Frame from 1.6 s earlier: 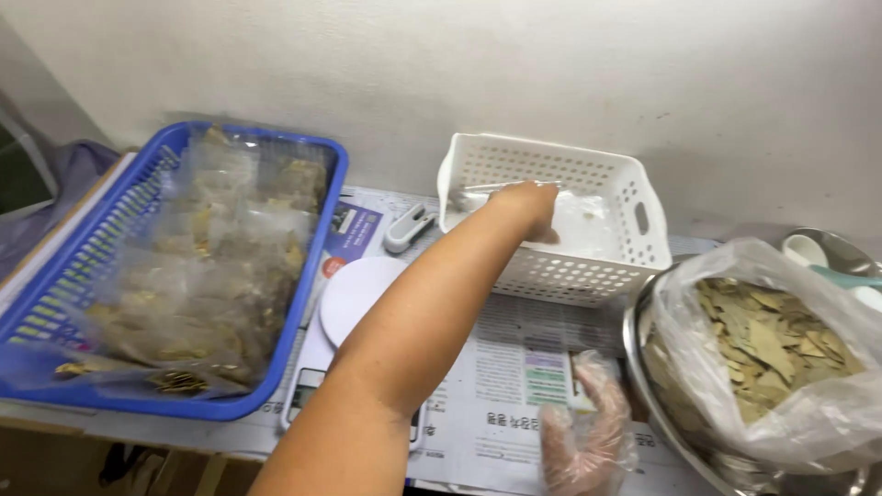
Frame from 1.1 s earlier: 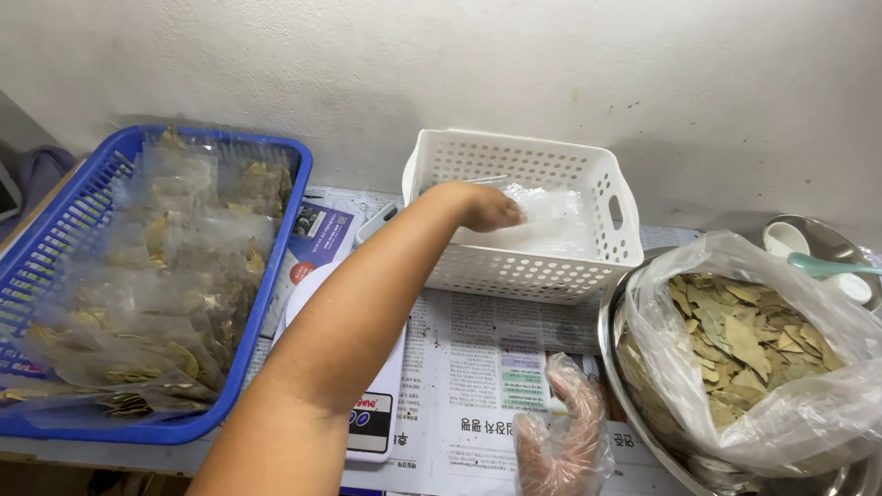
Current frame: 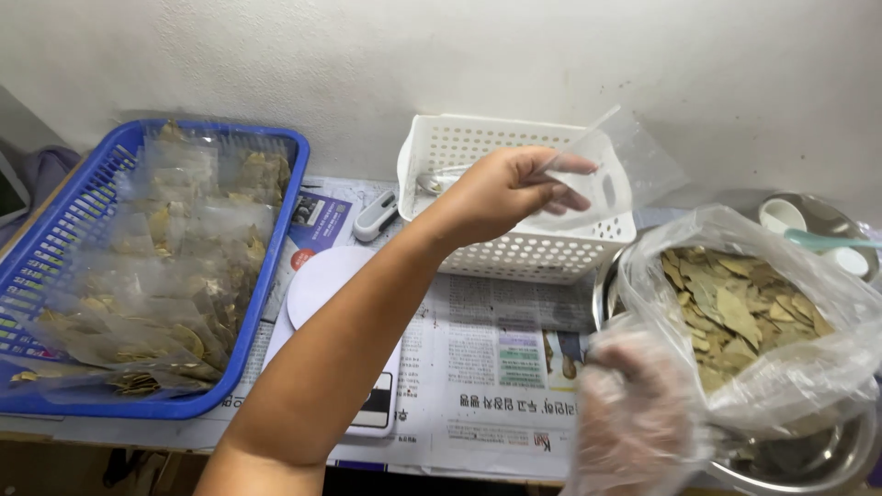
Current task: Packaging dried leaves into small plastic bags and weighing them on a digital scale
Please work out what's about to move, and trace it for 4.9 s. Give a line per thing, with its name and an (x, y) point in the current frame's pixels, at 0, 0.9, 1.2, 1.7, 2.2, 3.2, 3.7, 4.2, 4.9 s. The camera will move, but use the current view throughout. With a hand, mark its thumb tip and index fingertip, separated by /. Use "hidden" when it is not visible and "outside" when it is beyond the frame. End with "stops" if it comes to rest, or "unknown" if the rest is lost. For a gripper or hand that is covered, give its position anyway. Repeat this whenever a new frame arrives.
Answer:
small clear plastic bag: (606, 172) (571, 294) (575, 292) (618, 287) (636, 304) (653, 303) (633, 299) (608, 296) (612, 303)
left hand: (562, 196)/(592, 173) (537, 286)/(515, 268) (544, 277)/(525, 249) (585, 285)/(566, 269) (584, 279)/(576, 281) (599, 284)/(592, 282) (562, 278)/(567, 275) (555, 274)/(564, 255) (580, 299)/(566, 277)
right hand: (598, 361)/(593, 340) (781, 241)/(786, 311) (698, 303)/(713, 288) (740, 306)/(735, 302) (761, 298)/(752, 286) (715, 276)/(741, 266) (690, 229)/(734, 244) (658, 273)/(642, 240) (733, 250)/(732, 250)

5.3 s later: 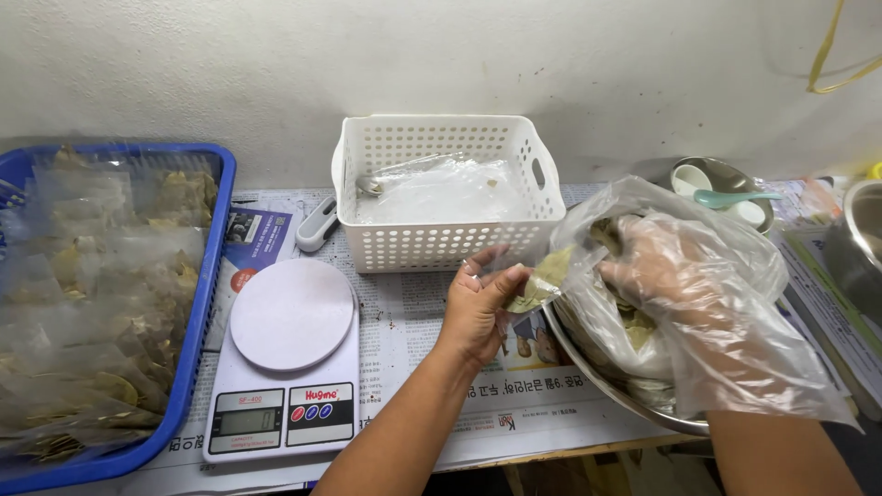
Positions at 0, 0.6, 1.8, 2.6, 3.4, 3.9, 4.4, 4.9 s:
small clear plastic bag: (547, 273) (555, 285) (587, 264) (550, 288) (607, 259) (619, 260) stops
pinch of dried bay leaves: hidden hidden hidden hidden (686, 229) (687, 218) (679, 222) (640, 237)
left hand: (522, 273)/(501, 252) (533, 283)/(514, 259) (557, 261)/(536, 237) (516, 278)/(493, 260) (570, 256)/(548, 232) (582, 261)/(558, 237) (584, 268)/(563, 242) (581, 270)/(560, 245)
right hand: (598, 263)/(611, 247) (657, 255)/(667, 241) (647, 269)/(656, 244) (699, 242)/(707, 252) (697, 206)/(701, 207) (702, 190)/(705, 195) (676, 204)/(680, 195) (657, 244)/(669, 216)

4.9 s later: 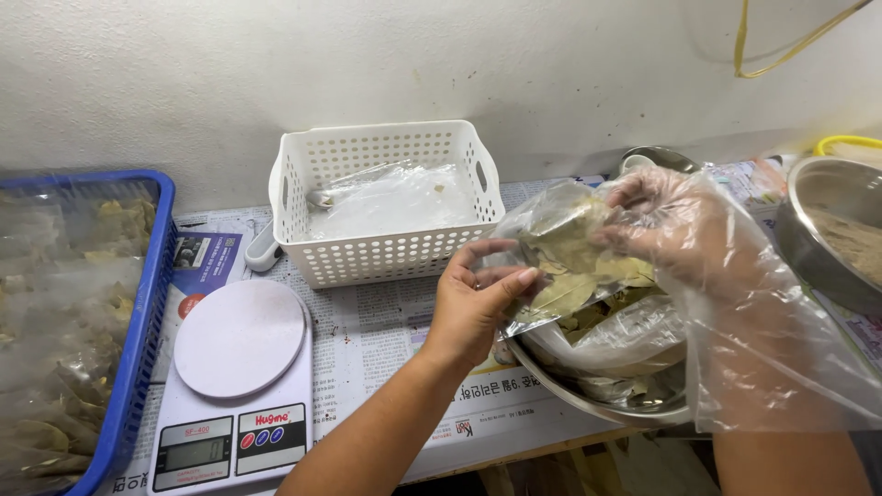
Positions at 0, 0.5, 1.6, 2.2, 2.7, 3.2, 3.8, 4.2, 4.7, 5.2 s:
small clear plastic bag: (565, 262) (537, 268) (517, 281) (541, 293) (538, 299) (523, 291) (519, 293) (535, 296) (539, 299) (531, 302)
left hand: (529, 274)/(510, 249) (506, 277)/(491, 257) (474, 271)/(453, 255) (486, 280)/(465, 267) (491, 284)/(473, 272) (487, 282)/(480, 275) (541, 324)/(495, 260) (531, 312)/(504, 266) (509, 291)/(498, 279) (514, 293)/(510, 288)
right hand: (597, 244)/(608, 214) (646, 261)/(591, 224) (557, 257)/(560, 240) (611, 236)/(631, 214) (562, 245)/(568, 250) (552, 288)/(557, 272) (575, 287)/(546, 252) (561, 302)/(557, 293) (583, 302)/(594, 243) (556, 310)/(562, 305)

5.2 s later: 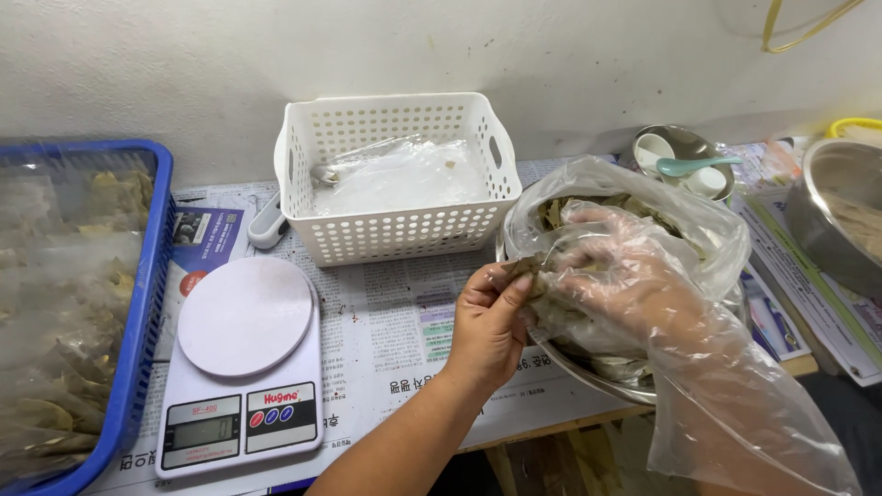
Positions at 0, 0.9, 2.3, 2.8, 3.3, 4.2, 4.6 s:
small clear plastic bag: (543, 284) (505, 265) (545, 269) (549, 268) (482, 284) (265, 303) (196, 327)
left hand: (524, 274)/(521, 269) (494, 271)/(455, 227) (520, 274)/(495, 229) (523, 279)/(497, 236) (458, 300)/(433, 259) outside outside
right hand: (570, 291)/(576, 287) (634, 220)/(636, 243) (638, 209)/(632, 207) (614, 206)/(593, 214) (529, 255)/(522, 247) (247, 244)/(272, 236) (275, 239)/(212, 237)

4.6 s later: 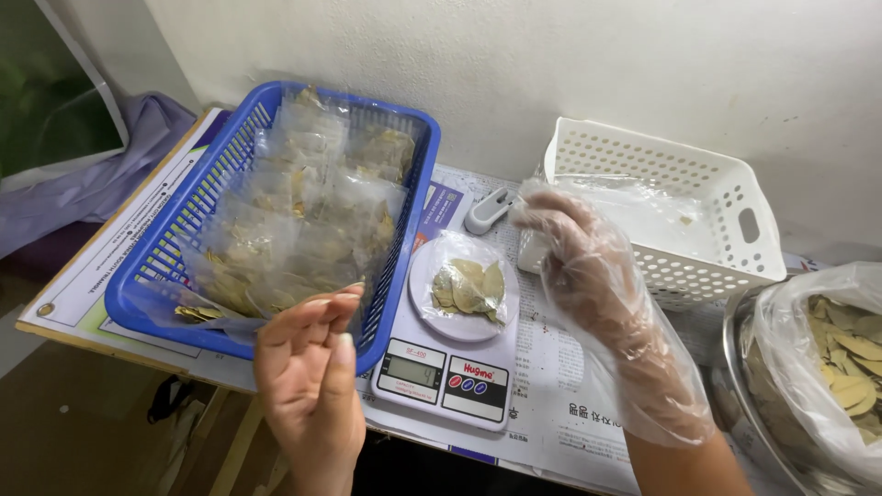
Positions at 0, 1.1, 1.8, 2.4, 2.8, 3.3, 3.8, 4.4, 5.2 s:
small clear plastic bag: (467, 285) (471, 280) (631, 336) (731, 359) (741, 367) (731, 366) (733, 368) (663, 340) (478, 283)
left hand: (341, 341)/(320, 313) (500, 395)/(479, 325) (576, 335)/(552, 299) (697, 354)/(663, 313) (704, 358)/(684, 324) (694, 361)/(673, 326) (700, 370)/(679, 338) (610, 358)/(579, 311) (384, 377)/(377, 348)
right hand: (556, 237)/(521, 219) (478, 226)/(464, 225) (675, 285)/(669, 309) (839, 380)/(850, 384) outside outside (838, 314)/(759, 308) (715, 320)/(688, 291) (501, 185)/(496, 176)

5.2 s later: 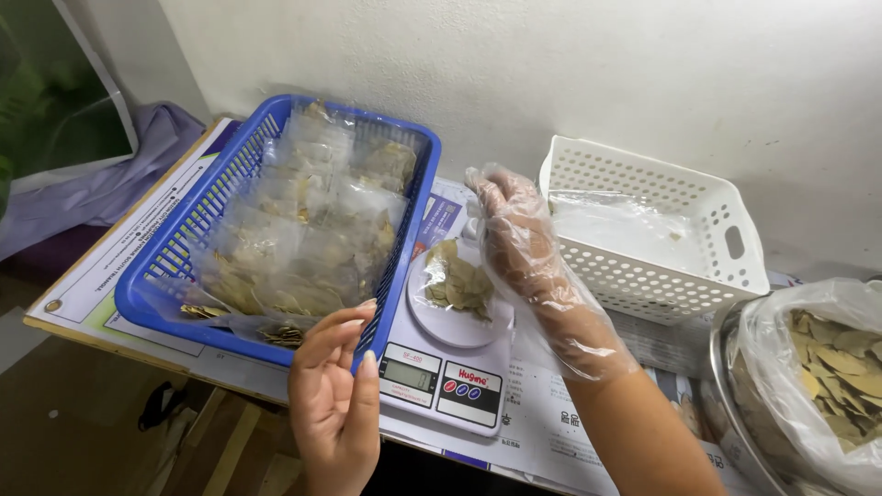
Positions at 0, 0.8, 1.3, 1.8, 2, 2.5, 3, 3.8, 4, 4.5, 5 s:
small clear plastic bag: (458, 278) (458, 280) (453, 279) (459, 283) (464, 288) (460, 290) (479, 307) (671, 377) (669, 357) (672, 383) (681, 390)
left hand: (363, 359)/(357, 330) (388, 339)/(393, 311) (478, 396)/(465, 322) (478, 379)/(457, 310) (473, 369)/(456, 309) (475, 362)/(465, 313) (485, 384)/(479, 335) (647, 379)/(624, 346) (649, 366)/(626, 327) (648, 386)/(632, 352) (657, 395)/(647, 360)
right hand: (483, 188)/(480, 181) (505, 208)/(493, 192) (459, 222)/(460, 218) (475, 228)/(471, 223) (474, 249)/(470, 240) (483, 245)/(471, 214) (496, 283)/(497, 269) (777, 343)/(788, 343) (770, 352)/(766, 360) (880, 369)/outside (810, 384)/(818, 332)

